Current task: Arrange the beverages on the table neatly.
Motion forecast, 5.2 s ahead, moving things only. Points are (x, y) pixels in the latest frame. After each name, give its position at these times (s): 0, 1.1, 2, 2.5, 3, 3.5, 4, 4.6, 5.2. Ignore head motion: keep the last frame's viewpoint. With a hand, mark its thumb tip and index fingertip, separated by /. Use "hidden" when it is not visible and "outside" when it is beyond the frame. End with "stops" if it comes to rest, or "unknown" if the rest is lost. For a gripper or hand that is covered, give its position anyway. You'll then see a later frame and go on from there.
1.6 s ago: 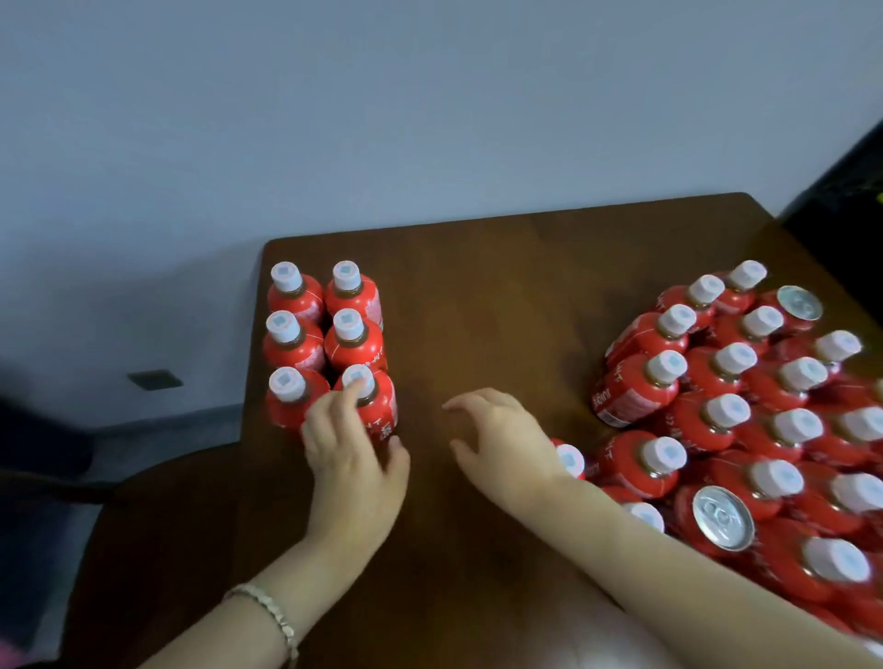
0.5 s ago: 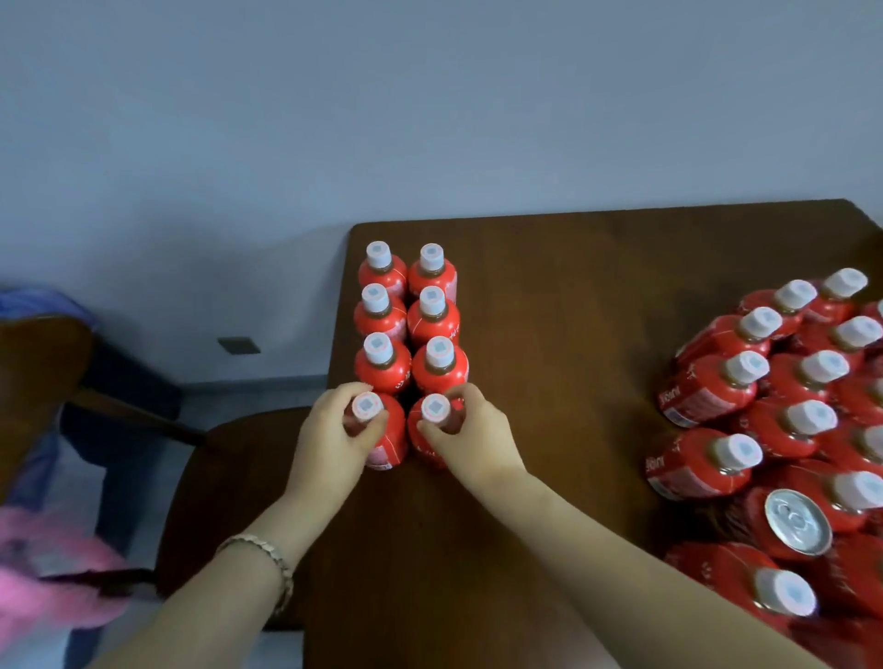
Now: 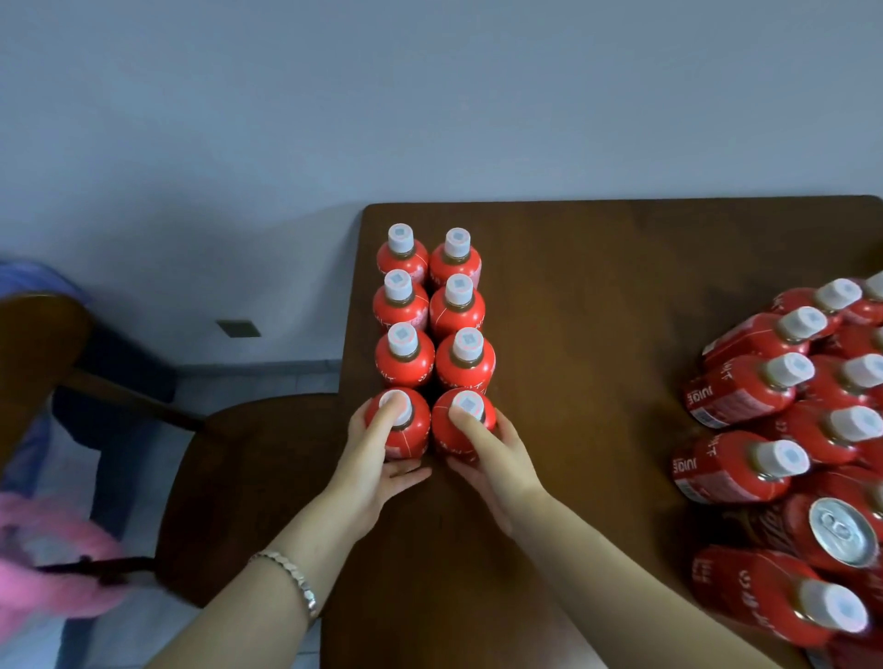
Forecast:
red bottle with white cap: (731, 466) (731, 466) (565, 346) (517, 308) (512, 308) (508, 307) stops
red bottle with white cap: (821, 432) (821, 432) (650, 365) (543, 273) (500, 256) stops
red bottle with white cap: (742, 389) (742, 389) (742, 389) (742, 389) (742, 389) (742, 389) (715, 391) (536, 416) (528, 413)
red bottle with white cap: (762, 339) (762, 339) (762, 339) (762, 339) (762, 339) (762, 339) (766, 348) (581, 370) (521, 350)
left hand: (407, 396)/(386, 397) (672, 455)/(665, 402) (578, 342)/(579, 316) (528, 316)/(523, 265) (525, 307)/(507, 264) (514, 319)/(499, 255) (740, 394)/(760, 354) (548, 441)/(550, 400) (532, 463)/(508, 401)
right hand: (448, 409)/(465, 400) (768, 431)/(750, 410) (660, 355)/(664, 326) (534, 265)/(544, 239) (516, 263)/(512, 260) (567, 303)/(550, 307) (792, 356)/(785, 313) (586, 359)/(581, 334) (546, 351)/(535, 336)

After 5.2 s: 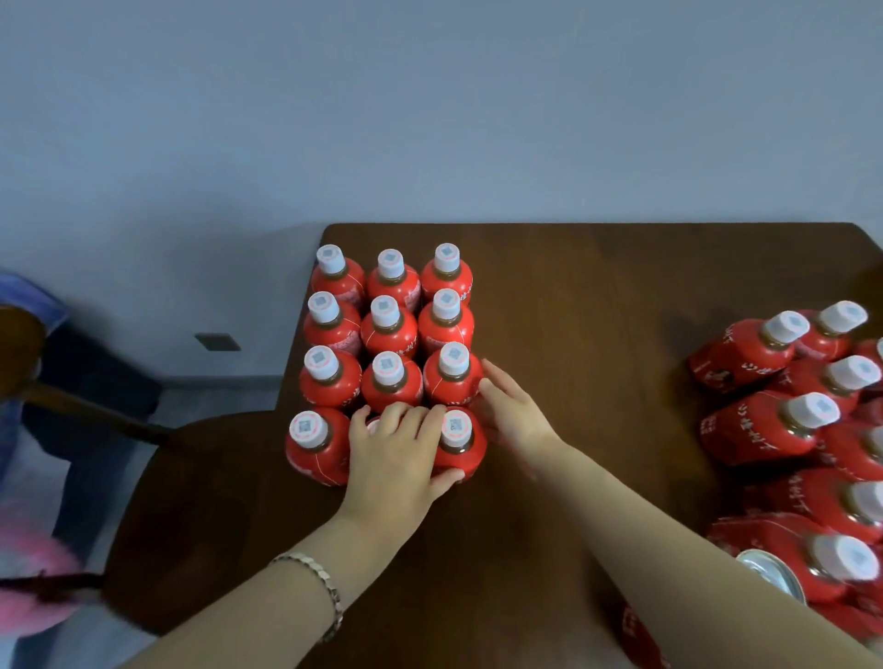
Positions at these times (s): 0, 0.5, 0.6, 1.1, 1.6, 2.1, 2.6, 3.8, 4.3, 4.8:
red bottle with white cap: (763, 425) (763, 425) (763, 425) (763, 425) (744, 426) (528, 311) (501, 286) (495, 280) stops
red bottle with white cap: (825, 503) (825, 503) (825, 503) (825, 503) (819, 484) (599, 333) (546, 295) (549, 280) stops
red bottle with white cap: (746, 350) (746, 350) (746, 350) (746, 350) (746, 350) (746, 350) (746, 350) (776, 349) (636, 306) (601, 285)
red bottle with white cap: (825, 332) (825, 332) (825, 332) (825, 332) (825, 332) (825, 332) (825, 332) (823, 329) (703, 316) (643, 290)
left hand: (452, 495)/(432, 429) (437, 494)/(424, 414) (443, 486)/(440, 395) (770, 452)/(786, 412) (736, 430)/(742, 408) (533, 294)/(541, 276) (512, 297)/(508, 252) (793, 347)/(816, 309) (656, 282)/(667, 262) (619, 289)/(611, 246)
right hand: (473, 378)/(471, 361) (473, 424)/(462, 424) (499, 450)/(493, 439) (854, 498)/(877, 480) (818, 469)/(849, 471) (597, 311)/(613, 301) (521, 322)/(554, 275) (836, 335)/(836, 294) (727, 301)/(727, 270) (627, 308)/(665, 261)

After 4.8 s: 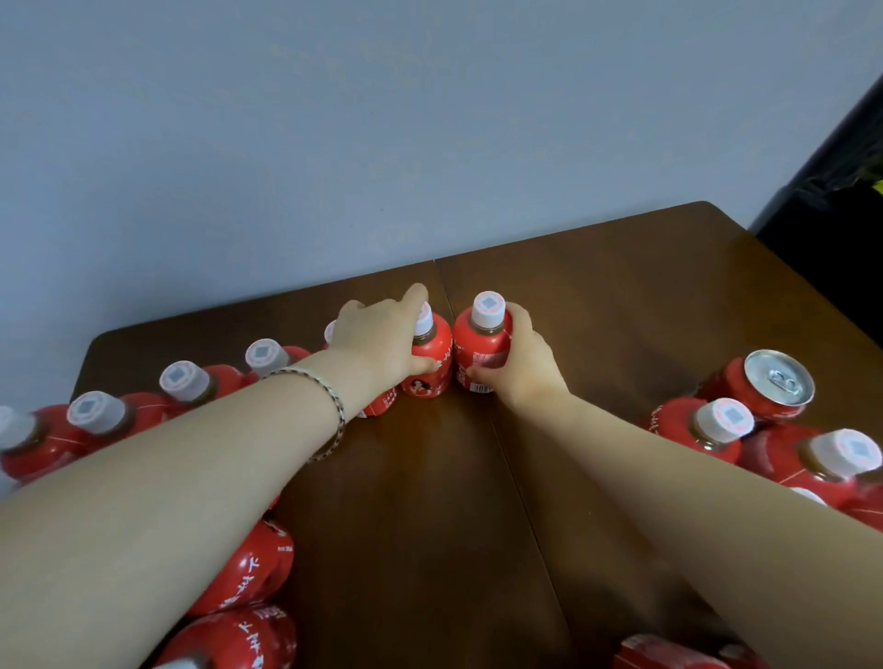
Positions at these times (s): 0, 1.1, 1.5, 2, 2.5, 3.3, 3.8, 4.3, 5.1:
red bottle with white cap: (279, 367) (279, 367) (279, 367) (279, 367) (279, 367) (273, 379) stops
red bottle with white cap: (362, 379) (362, 379) (362, 379) (362, 379) (362, 379) (362, 379) (362, 379) (353, 360) (350, 356)
red bottle with white cap: (697, 429) (697, 429) (655, 464) (299, 488) (298, 459) (281, 452) stops
red bottle with white cap: (760, 534) (760, 534) (751, 550) (412, 510) (352, 440) (358, 426) (357, 425) (358, 429) (361, 433)
left hand: (441, 356)/(422, 303) (693, 440)/(731, 371) (649, 487)/(669, 417) (301, 470)/(287, 439) (296, 469)/(296, 401) (312, 344)/(292, 302) unknown
right hand: (464, 372)/(500, 301) (777, 460)/(759, 433) (729, 535)/(732, 491) (403, 485)/(419, 445) (348, 472)/(378, 390) (345, 472)/(393, 396) (343, 460)/(392, 394) (342, 464)/(395, 403) outside

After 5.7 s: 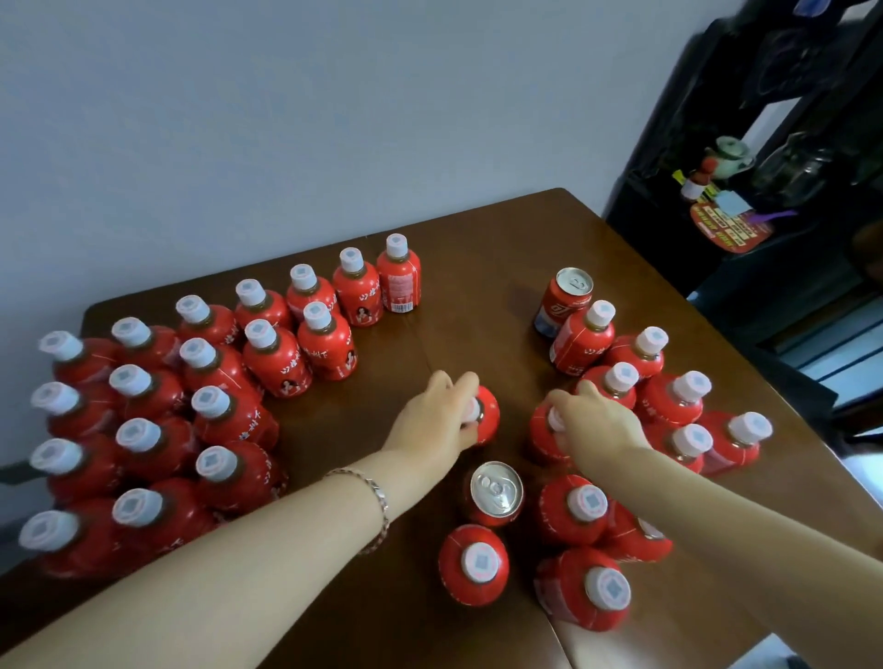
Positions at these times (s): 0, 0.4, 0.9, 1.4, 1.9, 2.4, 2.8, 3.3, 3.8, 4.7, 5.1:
red bottle with white cap: (476, 415) (289, 411) (288, 400) (281, 393) stops
red bottle with white cap: (555, 429) (353, 398) (337, 382) (343, 377) stops
red bottle with white cap: (473, 563) (473, 563) (473, 563) (473, 563) (483, 566) (343, 469) (304, 452) (305, 447) (291, 450) stops
red bottle with white cap: (573, 509) (573, 509) (573, 509) (573, 509) (561, 504) (460, 409) (355, 433) stops
red bottle with white cap: (607, 388) (607, 388) (607, 388) (607, 388) (607, 388) (607, 388) (607, 388) (607, 388) (607, 388) (596, 398) (457, 365)
red bottle with white cap: (637, 355) (637, 355) (637, 355) (637, 355) (637, 355) (637, 355) (637, 355) (637, 355) (637, 355) (627, 361) (531, 360)
left hand: (473, 420)/(472, 396) (280, 404)/(279, 379) (292, 408)/(287, 353) (310, 418)/(319, 356) (499, 549)/(479, 527) (353, 464)/(336, 455) (294, 447)/(293, 421) (296, 507)/(292, 431) (324, 452)/(312, 382) (608, 393)/(599, 376) (465, 351)/(457, 335)
right hand: (566, 421)/(549, 399) (360, 379)/(360, 356) (330, 395)/(350, 349) (399, 415)/(391, 396) (566, 506)/(574, 473) (445, 412)/(459, 383) (342, 422)/(346, 396) (341, 453)/(382, 399) (384, 445)/(388, 422) (642, 348)/(633, 336) (536, 349)/(516, 327)

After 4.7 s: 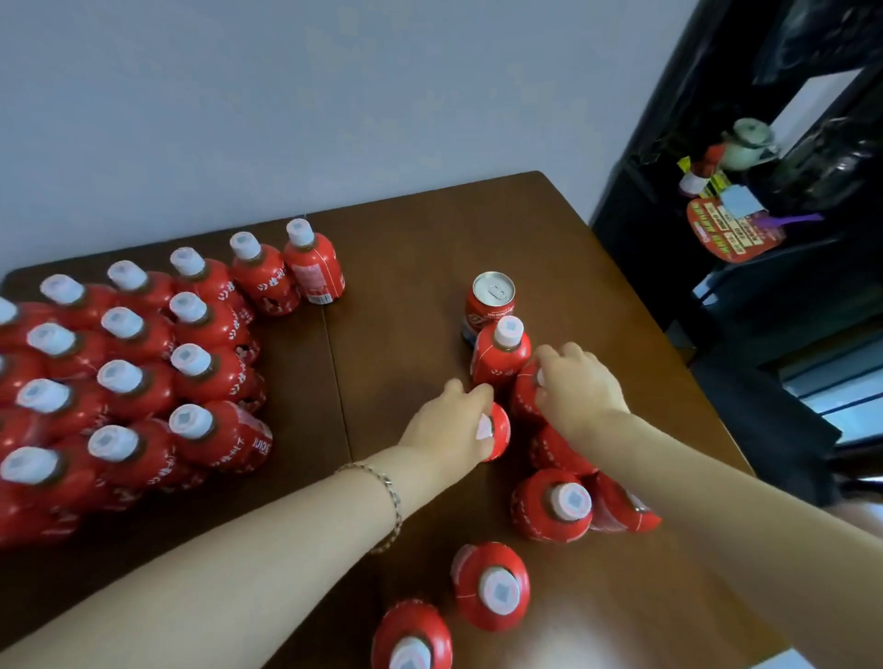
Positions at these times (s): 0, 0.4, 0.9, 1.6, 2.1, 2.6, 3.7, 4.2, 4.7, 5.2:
red bottle with white cap: (487, 429) (342, 373) (272, 307) (266, 302) stops
red bottle with white cap: (531, 390) (410, 379) (313, 291) stops
red bottle with white cap: (491, 585) (491, 585) (491, 585) (491, 585) (491, 585) (491, 585) (491, 585) (491, 585) (460, 523) (285, 368)
red bottle with white cap: (501, 350) (501, 350) (501, 350) (501, 350) (501, 350) (501, 350) (501, 350) (500, 375) (485, 413) (331, 363)
left hand: (489, 429)/(486, 407) (341, 363)/(340, 343) (280, 293)/(269, 269) (271, 337)/(261, 287) (278, 235)/(268, 246) (267, 239)/(266, 248) (348, 306)/(354, 301) (512, 490)/(501, 461) (468, 519)/(455, 501) (276, 344)/(273, 339)
right hand: (545, 379)/(544, 361) (414, 369)/(401, 340) (310, 286)/(310, 254) (298, 314)/(337, 268) (294, 199)/(285, 233) (288, 215)/(297, 238) (406, 291)/(397, 287) (504, 379)/(514, 350) (478, 402)/(487, 374) (314, 354)/(331, 342)

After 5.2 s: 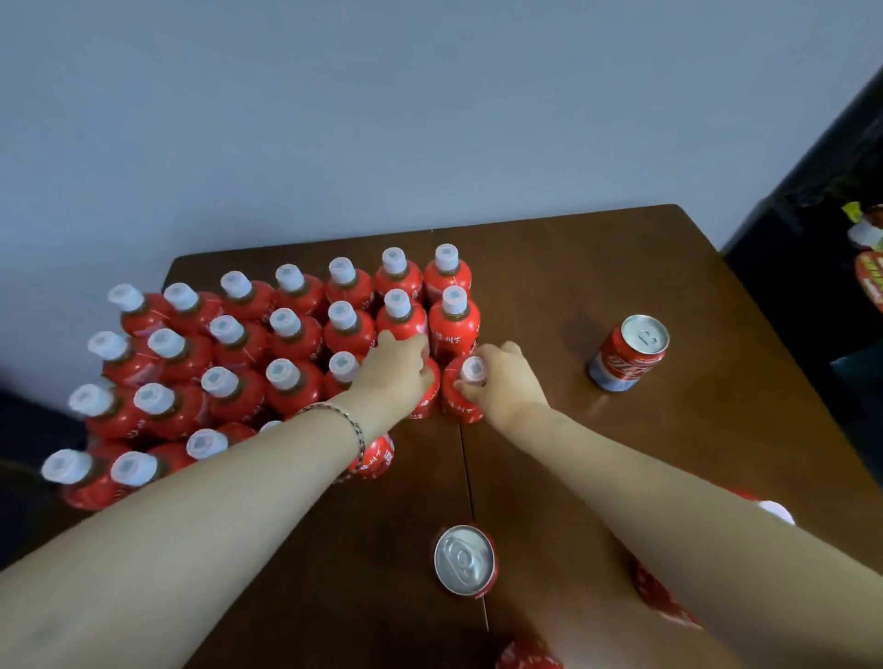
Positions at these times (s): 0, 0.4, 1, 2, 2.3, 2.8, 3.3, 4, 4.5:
red bottle with white cap: (418, 385) (410, 375) (405, 367) stops
red bottle with white cap: (466, 388) (465, 371) (464, 366) (464, 366) (464, 366) (464, 366) (464, 366) (464, 366) hidden
red bottle with white cap: (690, 580) (690, 580) (690, 580) (524, 474) (420, 435) stops
red bottle with white cap: hidden hidden hidden (589, 514) (472, 440) (476, 428) (473, 421) stops
red soda can: (465, 559) (465, 559) (465, 559) (465, 559) (465, 559) (465, 559) (465, 559) (551, 485) (538, 309)
red Coca-Cola can: (629, 353) (629, 353) (629, 353) (629, 353) (629, 353) (629, 353) (629, 353) (627, 355) (588, 317)
left hand: (423, 364)/(418, 358) (417, 384)/(420, 346) (461, 406)/(471, 355) (540, 482)/(535, 464) (427, 431)/(415, 409) (406, 484)/(415, 414) (416, 461)/(434, 408) (568, 511)/(555, 434) (556, 321)/(540, 265)
right hand: (458, 379)/(470, 367) (452, 378)/(482, 341) (547, 450)/(532, 430) (594, 517)/(600, 476) (472, 435)/(480, 414) (454, 439)/(492, 401) (496, 465)/(508, 417) (634, 384)/(647, 333) (579, 319)/(605, 281)

